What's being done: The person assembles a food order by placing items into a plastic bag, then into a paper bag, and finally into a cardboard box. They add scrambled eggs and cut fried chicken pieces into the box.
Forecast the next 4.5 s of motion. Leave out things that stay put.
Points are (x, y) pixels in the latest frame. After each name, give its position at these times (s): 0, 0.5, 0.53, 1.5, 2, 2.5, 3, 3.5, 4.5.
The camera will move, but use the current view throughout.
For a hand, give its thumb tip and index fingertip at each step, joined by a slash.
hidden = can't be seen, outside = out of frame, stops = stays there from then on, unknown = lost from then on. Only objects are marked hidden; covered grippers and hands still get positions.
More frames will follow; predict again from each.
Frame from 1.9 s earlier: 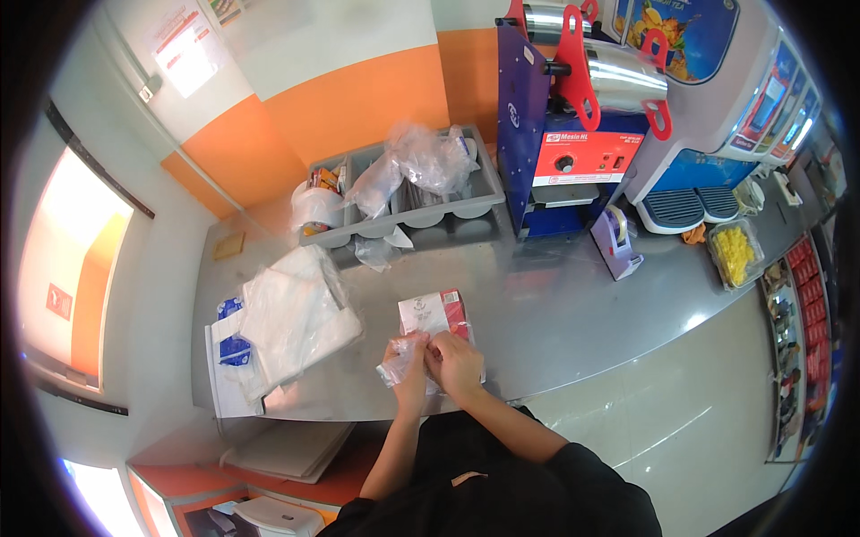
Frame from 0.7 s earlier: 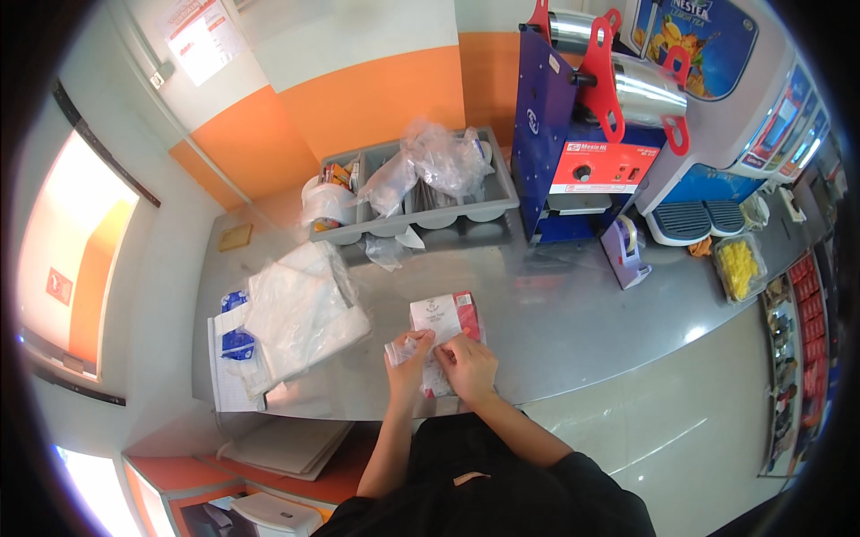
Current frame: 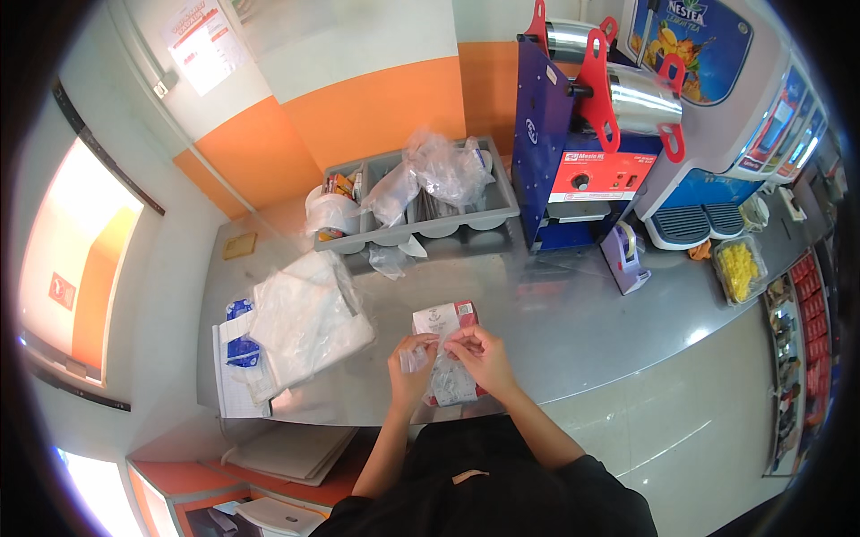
small crumpled clear plastic bag: (415, 357) (419, 357) (419, 357) (429, 351) (444, 337) (431, 428) hidden hidden hidden
left hand: (435, 346)/(435, 339) (439, 348)/(439, 339) (438, 348)/(439, 339) (448, 348)/(444, 338) (457, 336)/(449, 328) (450, 433)/(415, 421) outside outside outside
right hand: (452, 345)/(451, 342) (452, 351)/(451, 346) (452, 351)/(451, 346) (457, 336)/(458, 339) (472, 324)/(472, 319) (431, 308)/(431, 299) outside outside outside

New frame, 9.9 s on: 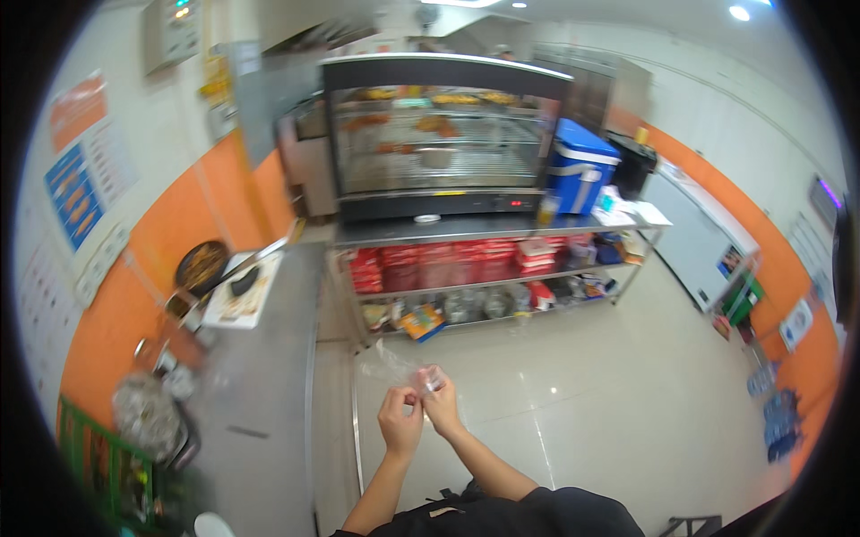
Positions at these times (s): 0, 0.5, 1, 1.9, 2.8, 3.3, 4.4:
blue cooler lid: (586, 140) (586, 140) (586, 140) (582, 133) (528, 114) (541, 99) (545, 93)
left hand: (417, 399)/(412, 395) (621, 329)/(617, 326) (642, 260)/(637, 259) (605, 166)/(605, 159) (568, 101)/(559, 97) (572, 99)/(570, 88) (574, 101)/(573, 86)
right hand: (417, 374)/(416, 360) (634, 297)/(603, 290) (645, 218)/(629, 220) (602, 149)/(603, 165) (555, 219)/(546, 219) (574, 205)/(561, 215) unknown

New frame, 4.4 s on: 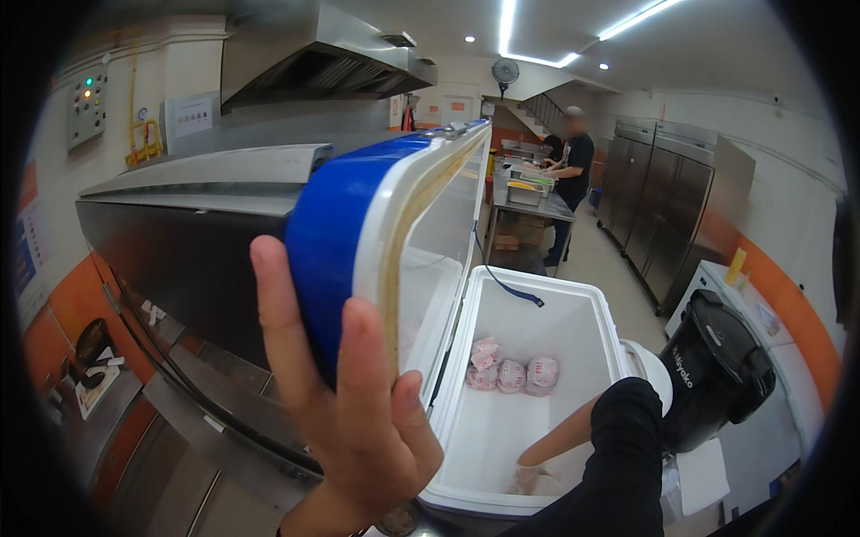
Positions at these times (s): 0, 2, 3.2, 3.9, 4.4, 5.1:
blue cooler lid: (396, 242) (561, 379) (561, 379) (561, 379) (561, 379) hidden
blue cardboard food box: hidden outside (575, 522) outside hidden hidden
left hand: (408, 377)/(329, 270) outside (554, 512)/(541, 503) outside unknown

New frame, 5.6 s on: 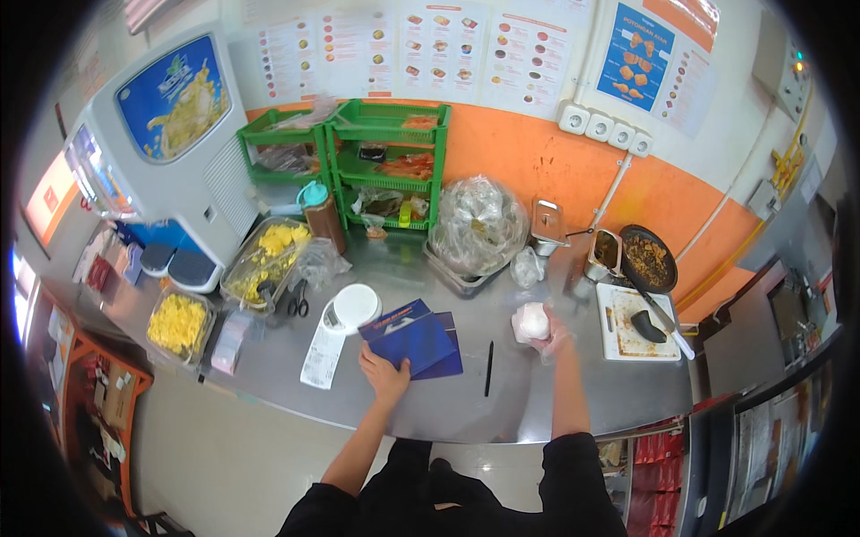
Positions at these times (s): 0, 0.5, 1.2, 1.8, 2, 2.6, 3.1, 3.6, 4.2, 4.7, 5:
white wrapped rice portion: (533, 324) (533, 328) (559, 360) (559, 400) (543, 383) (559, 365) (572, 348) stops
white wrapped rice portion: (520, 324) (517, 325) (524, 325) (524, 325) (524, 325) (522, 325) (515, 345) (491, 411) (471, 383) (471, 396) (441, 391)
blue cardboard food box: (407, 338) (409, 340) (496, 400) (537, 399) (540, 383) (553, 391) (570, 348) stops
blue cardboard food box: (433, 349) (423, 339) (423, 339) (423, 339) (423, 339) (423, 339) (423, 339) (416, 344) (438, 400) (421, 371) (428, 380)
left hand: (403, 362)/(369, 343) (413, 374)/(401, 343) (508, 428)/(499, 401) (539, 412)/(548, 399) (532, 424)/(548, 413) (517, 335)/(510, 295) (524, 363)/(506, 314) (414, 355)/(408, 322) (450, 422)/(444, 395) (419, 391)/(434, 373) (419, 410)/(430, 394)
right hand: (546, 306)/(534, 312) (528, 310)/(551, 303) (567, 340)/(554, 345) (575, 384)/(560, 379) (558, 369)/(557, 365) (546, 422)/(547, 405) (561, 384)/(562, 366) (492, 384)/(472, 395) (485, 360)/(466, 364) (476, 360)/(455, 362) (445, 371)/(446, 369)

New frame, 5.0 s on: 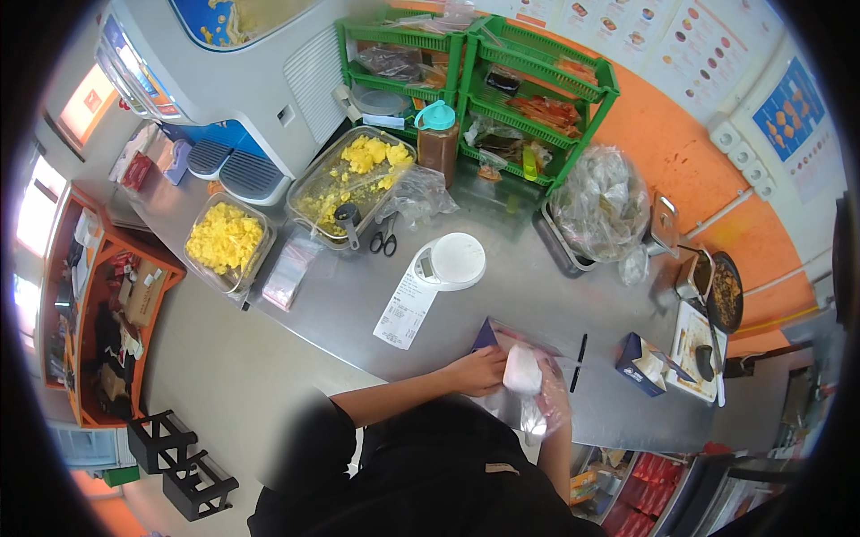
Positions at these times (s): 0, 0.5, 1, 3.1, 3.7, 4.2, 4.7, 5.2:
blue cardboard food box: (517, 360) (513, 352) (519, 350) (516, 356) (481, 322) stops
small black scoop: (347, 217) (347, 217) (347, 217) (347, 217) (346, 215) (406, 164) (360, 171) (378, 166)
left hand: (496, 386)/(512, 372) (494, 378)/(513, 364) (510, 417)/(527, 394) (503, 350)/(496, 343) (326, 221)/(313, 210) (329, 222)/(325, 218) (331, 227)/(329, 223) (333, 228)/(329, 225)
right hand: (538, 356)/(535, 349) (511, 373)/(511, 362) (603, 216)/(609, 215) (524, 399)/(523, 379) (353, 234)/(365, 225) (399, 188)/(411, 179) (368, 188)/(364, 169) (388, 187)/(386, 167)

